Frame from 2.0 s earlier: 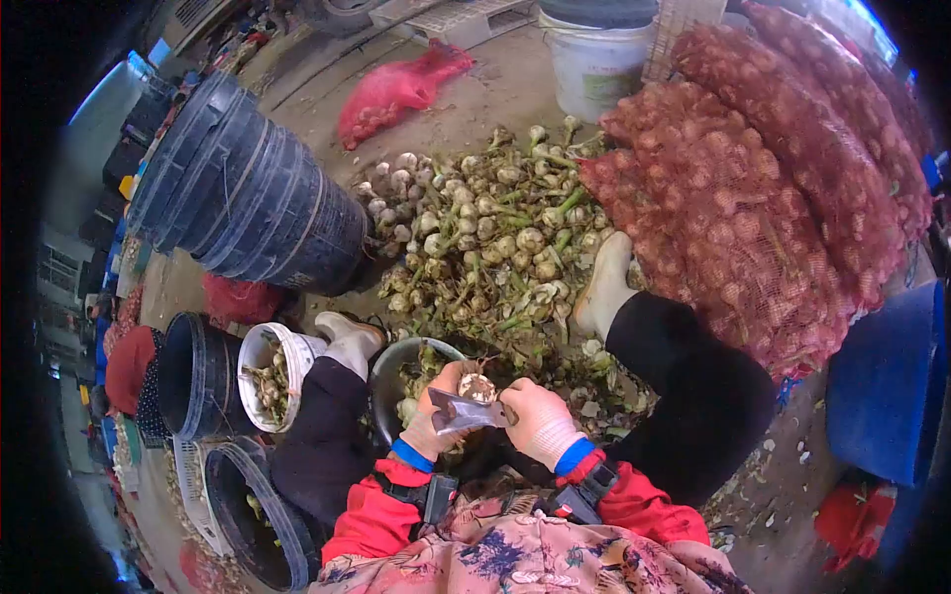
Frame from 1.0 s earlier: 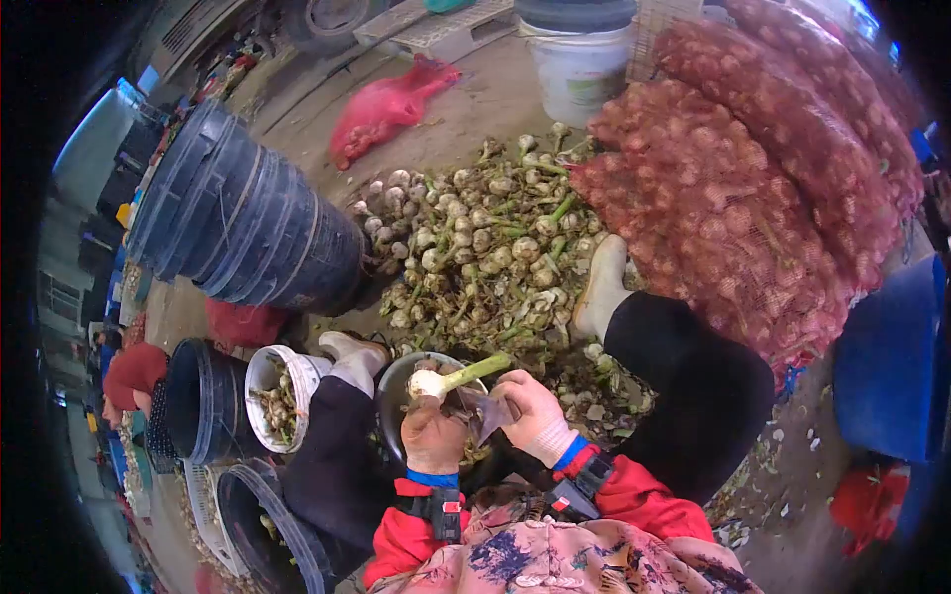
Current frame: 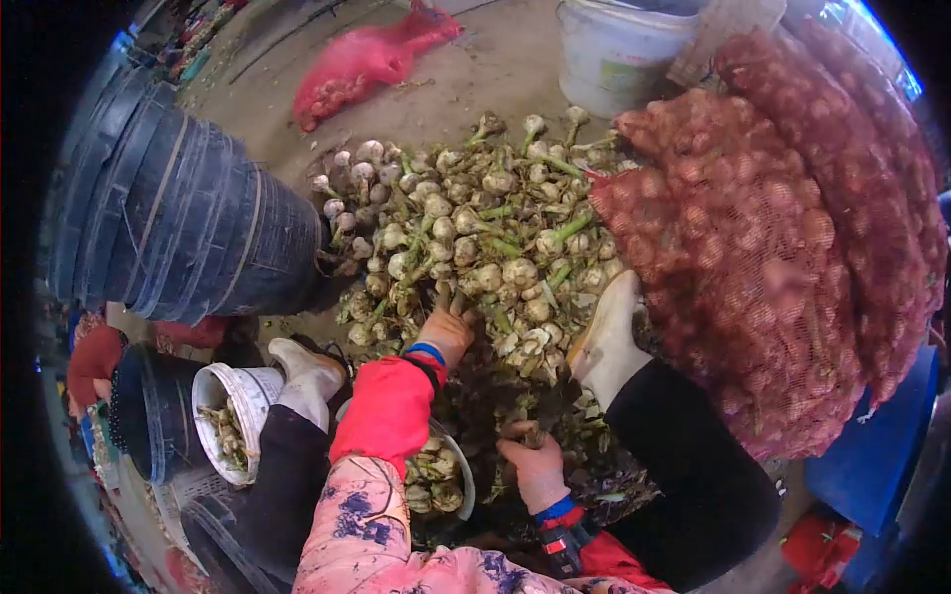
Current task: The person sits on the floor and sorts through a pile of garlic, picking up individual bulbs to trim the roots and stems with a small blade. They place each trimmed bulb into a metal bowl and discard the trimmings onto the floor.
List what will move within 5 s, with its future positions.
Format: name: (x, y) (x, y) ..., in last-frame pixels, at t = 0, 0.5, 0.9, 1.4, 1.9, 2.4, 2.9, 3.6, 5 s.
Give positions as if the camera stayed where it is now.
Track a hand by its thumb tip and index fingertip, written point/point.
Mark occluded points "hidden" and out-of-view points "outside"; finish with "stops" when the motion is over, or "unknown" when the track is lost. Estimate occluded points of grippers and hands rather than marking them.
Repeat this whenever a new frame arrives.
wide-bladed trimming knife: (539, 419) (495, 459) (452, 499) (522, 460) (511, 463) (527, 422) (546, 413) (449, 491) (527, 418)
garlic bulb: hidden (454, 452) (459, 501) (395, 500) (411, 505) hidden hidden hidden hidden
garlic bulb: hidden hidden hidden hidden hidden hidden (466, 331) (449, 489) hidden
left hand: (457, 342)/(466, 331) (469, 476)/(460, 427) (483, 525)/(454, 483) (423, 513)/(397, 477) (414, 520)/(420, 477) (426, 367)/(418, 344) (459, 359)/(454, 325) (464, 513)/(455, 483) (412, 393)/(415, 376)
right hand: (502, 443)/(506, 434) (494, 477)/(495, 464) (487, 505)/(485, 490) (512, 479)/(515, 463) (501, 474)/(499, 459) (493, 448)/(499, 439) (497, 443)/(501, 432) (484, 499)/(486, 489) (494, 449)/(498, 439)

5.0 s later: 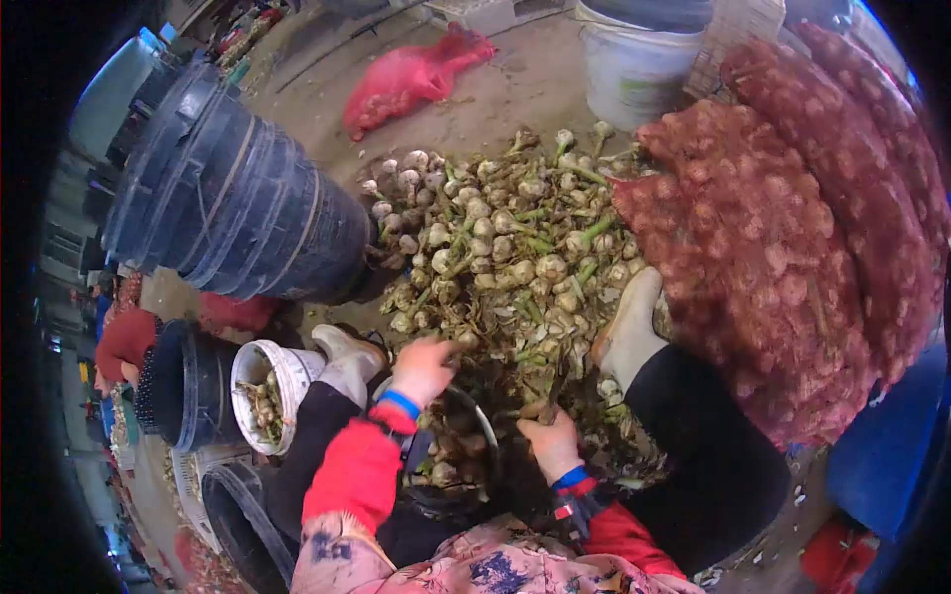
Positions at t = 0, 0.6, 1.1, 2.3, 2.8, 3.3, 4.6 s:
wide-bladed trimming knife: (553, 395) (570, 387) (468, 470) (542, 417) (543, 390) (593, 386) (488, 468)
garlic bulb: (467, 340) (509, 338) (474, 457) (430, 453) hidden hidden hidden
large garlic bulb: hidden hidden hidden hidden hidden (513, 397) (477, 464)
left hand: (449, 366)/(453, 352) (509, 367)/(508, 323) (493, 481)/(476, 436) (439, 471)/(439, 428) (451, 298)/(433, 291) (483, 429)/(488, 369) (496, 496)/(467, 442)
right hand: (521, 423)/(525, 414) (525, 408)/(531, 399) (502, 474)/(506, 463) (530, 438)/(533, 423) (511, 424)/(514, 416) (531, 403)/(532, 386) (514, 474)/(511, 462)

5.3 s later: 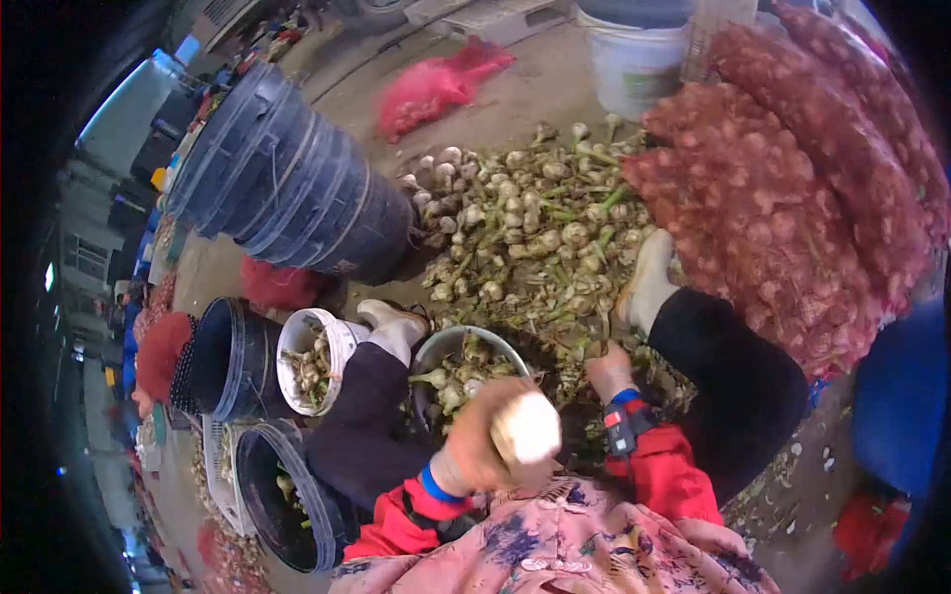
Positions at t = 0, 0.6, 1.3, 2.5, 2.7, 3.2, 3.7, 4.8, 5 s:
wide-bladed trimming knife: (605, 330) (521, 390) (573, 342) (513, 394) (509, 403) (534, 375) (529, 386) (576, 334) (575, 330)
large garlic bulb: (526, 428) (478, 358) hidden hidden hidden hidden hidden hidden hidden
garlic bulb: hidden hidden hidden (510, 372) (513, 381) (515, 391) (467, 353) hidden hidden
left hand: (539, 459)/(519, 386) (469, 370)/(492, 354) (490, 305)/(489, 285) (529, 401)/(510, 357) (529, 400)/(513, 369) (547, 415)/(514, 369) (474, 364)/(473, 339) (440, 274)/(426, 280) (471, 277)/(461, 269)
right hand: (577, 368)/(580, 360) (538, 387)/(537, 368) (547, 368)/(550, 362) (546, 403)/(543, 387) (547, 410)/(543, 396) (570, 398)/(570, 386) (537, 388)/(537, 370) (546, 361)/(548, 355) (545, 355)/(546, 350)

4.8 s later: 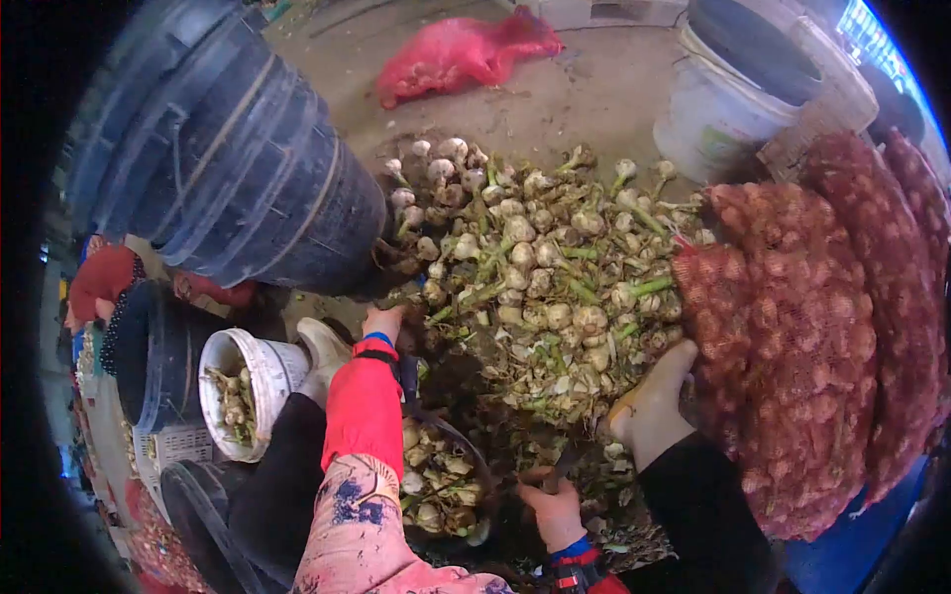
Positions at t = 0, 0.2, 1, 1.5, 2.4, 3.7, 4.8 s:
wide-bladed trimming knife: (565, 462) (565, 459) (600, 526) (484, 554) (501, 570) (581, 472) (556, 521)
garlic bulb with green stem: hidden (435, 317) (496, 514) (491, 534) (420, 521) (444, 522) hidden
garlic bulb: hidden hidden (502, 508) (502, 508) (502, 508) (502, 508) (497, 535)
left hand: (405, 310)/(387, 308) (445, 333)/(433, 313) (515, 570)/(504, 501) (516, 585)/(505, 540) (427, 578)/(442, 527) (420, 490)/(377, 440) (505, 562)/(500, 496)
right hand: (522, 488)/(525, 478) (522, 482)/(525, 473) (554, 550)/(556, 530) (525, 561)/(525, 549) (518, 568)/(521, 556) (542, 497)/(547, 486) (518, 551)/(521, 537)

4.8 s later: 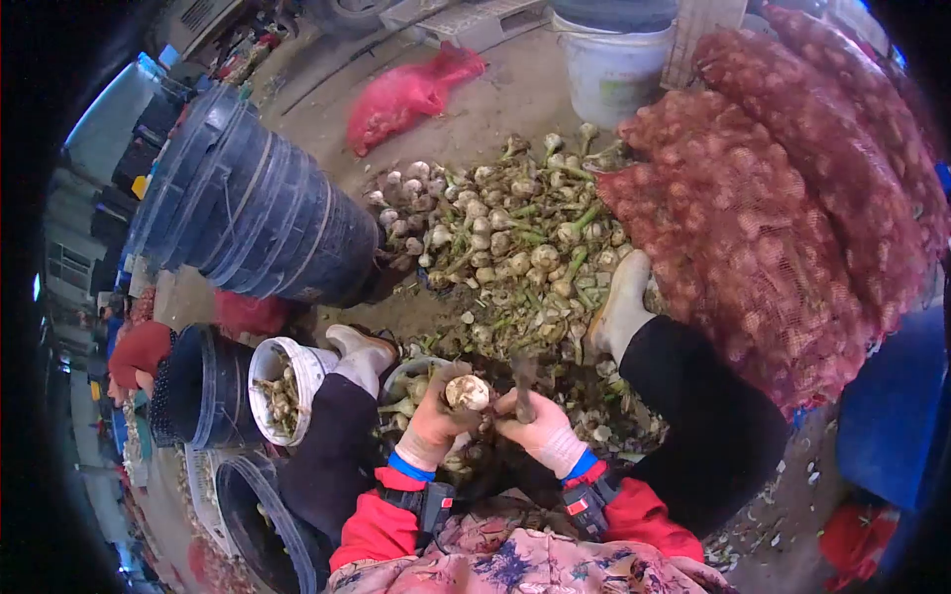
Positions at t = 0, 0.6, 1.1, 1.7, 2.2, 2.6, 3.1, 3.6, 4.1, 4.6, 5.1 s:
wide-bladed trimming knife: (525, 391) (464, 454) (476, 440) (491, 423) (551, 376) (560, 364) (589, 346) (465, 445) (475, 449) (499, 425) (537, 405)
garlic bulb: (467, 394) (464, 432) (436, 448) (418, 412) (455, 431) hidden hidden hidden hidden hidden hidden
garlic bulb: hidden hidden hidden hidden (482, 332) (489, 347) (502, 372) (463, 425) (467, 434) (413, 413) (426, 414)
left hand: (482, 426)/(470, 369) (490, 455)/(462, 418) (469, 457)/(425, 420) (401, 414)/(433, 397) (423, 401)/(401, 372) (481, 344)/(492, 333) (508, 402)/(502, 352) (486, 454)/(464, 407) (489, 459)/(466, 418) (425, 441)/(417, 397) (425, 443)/(429, 401)
right hand: (498, 423)/(499, 411) (507, 451)/(506, 443) (548, 415)/(545, 405) (497, 423)/(498, 410) (524, 403)/(528, 396) (520, 389)/(523, 381) (520, 383)/(521, 366) (504, 448)/(499, 438) (510, 445)/(507, 437) (507, 429)/(508, 415) (524, 420)/(526, 405)

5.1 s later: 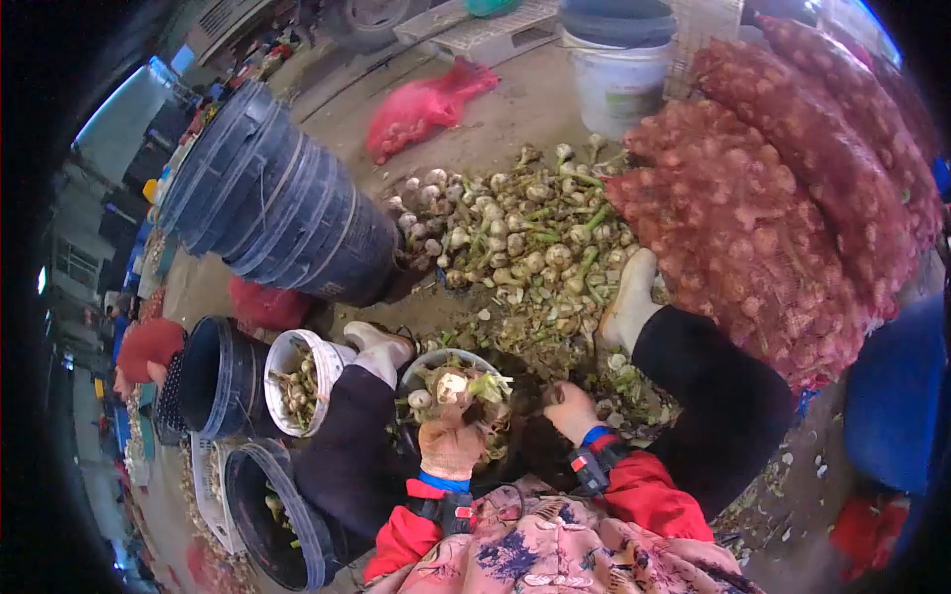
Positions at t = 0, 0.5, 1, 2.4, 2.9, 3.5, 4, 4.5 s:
wide-bladed trimming knife: (553, 392) (648, 356) (648, 349) (496, 432) (503, 424) (513, 412) (613, 352) (642, 338)
garlic bulb: (452, 388) (475, 417) hidden hidden hidden hidden hidden hidden
garlic bulb: hidden hidden hidden (495, 412) (493, 426) (453, 394) (476, 417) hidden
left hand: (451, 415)/(455, 375) (450, 393)/(422, 370) (569, 327)/(553, 323) (492, 409)/(497, 393) (512, 438)/(487, 394) (453, 407)/(454, 372) (459, 404)/(436, 374) (568, 342)/(559, 331)
right hand: (541, 406)/(542, 392) (583, 380)/(589, 366) (585, 362)/(592, 354) (534, 434)/(530, 429) (569, 405)/(567, 397) (514, 412)/(516, 400) (568, 379)/(572, 370) (584, 347)/(590, 339)

